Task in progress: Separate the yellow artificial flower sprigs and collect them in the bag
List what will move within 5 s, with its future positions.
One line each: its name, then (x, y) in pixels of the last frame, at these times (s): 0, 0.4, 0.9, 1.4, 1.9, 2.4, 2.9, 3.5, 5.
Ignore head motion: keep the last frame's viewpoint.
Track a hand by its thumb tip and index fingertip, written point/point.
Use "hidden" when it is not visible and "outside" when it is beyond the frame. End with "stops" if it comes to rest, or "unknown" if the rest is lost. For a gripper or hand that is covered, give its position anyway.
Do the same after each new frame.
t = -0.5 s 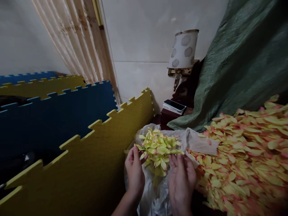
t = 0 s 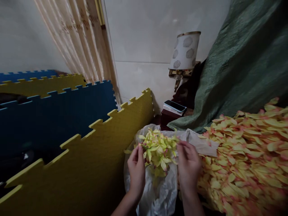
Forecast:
stack of yellow flower sprigs: (146, 150) (155, 156) (161, 168) (162, 169) (160, 161) (159, 160) (148, 154) (139, 149) (162, 167)
left hand: (143, 146)/(144, 144) (157, 156)/(156, 150) (162, 164)/(162, 158) (164, 165)/(162, 159) (162, 164)/(162, 160) (158, 159)/(161, 158) (145, 149)/(147, 152) (142, 148)/(141, 148) (162, 164)/(166, 172)
right hand: (176, 145)/(176, 142) (160, 158)/(158, 157) (160, 162)/(162, 161) (161, 162)/(165, 160) (160, 165)/(166, 164) (164, 166)/(171, 162) (180, 165)/(182, 170) (164, 141)/(166, 138) (167, 166)/(165, 165)

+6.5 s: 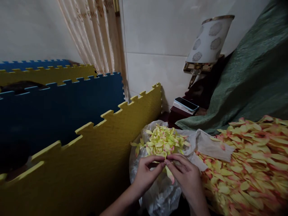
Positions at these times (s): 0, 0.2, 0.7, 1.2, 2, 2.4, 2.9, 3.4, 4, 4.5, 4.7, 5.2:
stack of yellow flower sprigs: (167, 167) (166, 167) (165, 168) (167, 163) (146, 146) (164, 159) (166, 165) (169, 165) (170, 168) (148, 150) (156, 156) (168, 169)
left hand: (167, 163)/(167, 160) (166, 162)/(166, 160) (166, 165)/(166, 162) (172, 168)/(170, 165) (150, 144)/(150, 144) (169, 162)/(168, 159) (174, 173)/(173, 165) (176, 175)/(175, 168) (171, 161)/(172, 168) (148, 143)/(150, 146) (158, 150)/(159, 150) (178, 171)/(180, 165)
right hand: (166, 162)/(166, 159) (165, 162)/(165, 158) (167, 162)/(166, 159) (171, 167)/(167, 165) (184, 143)/(185, 139) (165, 160)/(167, 159) (168, 165)/(168, 165) (171, 166)/(170, 166) (175, 169)/(174, 167) (196, 147)/(195, 144) (176, 147)/(173, 145) (170, 165)/(170, 162)

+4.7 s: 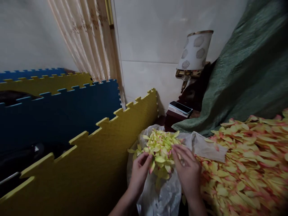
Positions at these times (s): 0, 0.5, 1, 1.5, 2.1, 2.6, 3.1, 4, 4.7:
stack of yellow flower sprigs: (153, 161) (166, 173) (167, 174) (169, 179) (170, 183) (170, 175) (172, 173) (168, 174) (150, 158)
left hand: (155, 154)/(156, 154) (174, 175)/(176, 169) (174, 175)/(176, 172) (175, 177)/(176, 188) (179, 183)/(178, 192) (175, 177)/(178, 186) (174, 176)/(174, 177) (167, 175)/(172, 173) (147, 153)/(148, 153)
right hand: (172, 151)/(169, 148) (167, 169)/(167, 166) (171, 169)/(168, 168) (171, 176)/(170, 172) (172, 178)/(173, 177) (173, 177)/(171, 179) (172, 177)/(172, 177) (172, 174)/(176, 171) (190, 146)/(196, 144)

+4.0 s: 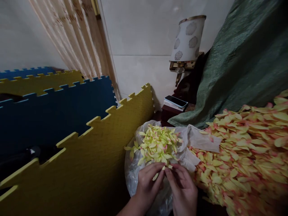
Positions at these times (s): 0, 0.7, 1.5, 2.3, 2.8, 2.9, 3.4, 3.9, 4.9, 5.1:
stack of yellow flower sprigs: (163, 169) (146, 155) (157, 175) (142, 155) (152, 164) (152, 164) (141, 153) (149, 167) (141, 150) (144, 154)
left hand: (163, 171)/(168, 168) (142, 151)/(144, 150) (161, 174)/(157, 169) (143, 149)/(145, 150) (154, 162)/(150, 163) (151, 158)/(152, 160) (139, 146)/(142, 150) (153, 161)/(149, 160) (143, 148)/(143, 151) (148, 149)/(146, 153)
right hand: (168, 170)/(172, 166) (185, 140)/(190, 138) (156, 171)/(159, 169) (160, 133)/(167, 126) (148, 161)/(150, 160) (154, 150)/(154, 152) (163, 127)/(165, 125) (148, 158)/(149, 157) (165, 128)/(169, 123) (153, 141)/(154, 139)

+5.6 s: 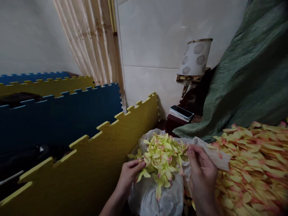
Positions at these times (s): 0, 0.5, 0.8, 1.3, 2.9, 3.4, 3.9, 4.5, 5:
bunch of yellow artificial flowers: (163, 155) (163, 155) (164, 152) (161, 148) hidden hidden hidden hidden hidden
small bunch of yellow artificial flowers: hidden hidden hidden hidden (156, 167) (156, 167) (157, 159) (158, 163) (159, 158)
left hand: (146, 163)/(146, 163) (158, 143)/(156, 138) (158, 148)/(156, 141) (161, 146)/(163, 143) unknown
right hand: (188, 149)/(187, 149) (171, 140)/(173, 131) (165, 144)/(165, 138) (162, 143)/(158, 142) (121, 97)/(124, 93) (170, 137)/(171, 134) (159, 150)/(160, 148) (157, 142)/(157, 139) (163, 142)/(159, 140)

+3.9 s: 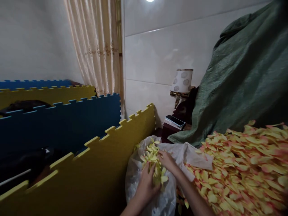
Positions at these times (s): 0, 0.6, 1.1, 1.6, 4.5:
small bunch of yellow artificial flowers: (154, 161) (155, 166) (156, 159) (158, 172) (157, 163)
left hand: (157, 183)/(155, 165) (138, 150)/(142, 149) (159, 185)/(162, 169) (150, 185)/(149, 163) (146, 140)/(145, 141)
right hand: (156, 154)/(157, 152) (154, 147)/(154, 144) (159, 146)/(156, 145) (155, 156)/(155, 158) (150, 128)/(151, 128)

